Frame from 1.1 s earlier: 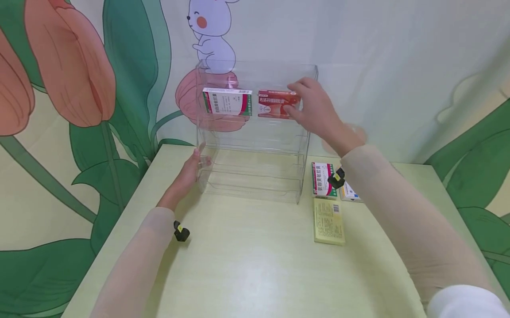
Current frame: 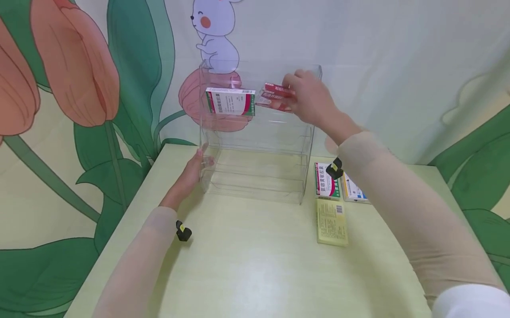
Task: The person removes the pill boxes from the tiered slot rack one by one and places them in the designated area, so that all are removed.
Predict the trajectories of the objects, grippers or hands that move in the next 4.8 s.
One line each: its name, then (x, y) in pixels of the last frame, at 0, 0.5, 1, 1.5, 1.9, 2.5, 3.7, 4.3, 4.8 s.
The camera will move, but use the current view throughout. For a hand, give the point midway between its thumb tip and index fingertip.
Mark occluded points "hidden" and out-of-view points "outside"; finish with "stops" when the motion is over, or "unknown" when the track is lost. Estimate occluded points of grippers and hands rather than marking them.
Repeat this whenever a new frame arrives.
red pill box: (278, 98) (306, 108) (355, 140) (377, 184) (374, 213) (369, 222) (367, 226) stops
right hand: (280, 102) (315, 111) (358, 143) (376, 181) (373, 208) (367, 217) (319, 136) (254, 102) (240, 107)

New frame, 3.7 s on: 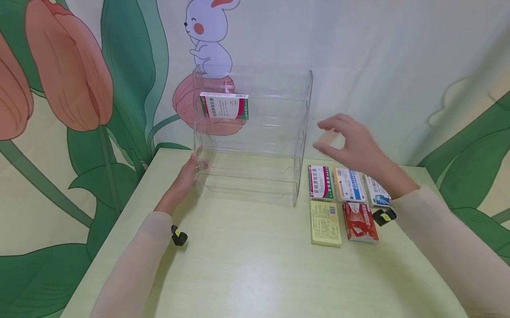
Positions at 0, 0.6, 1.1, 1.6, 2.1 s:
white pill box with green and magenta ends: (224, 106) (224, 106) (223, 107) (233, 96) (252, 94)
right hand: (311, 138) (248, 105) (234, 111) (246, 106) (268, 106)

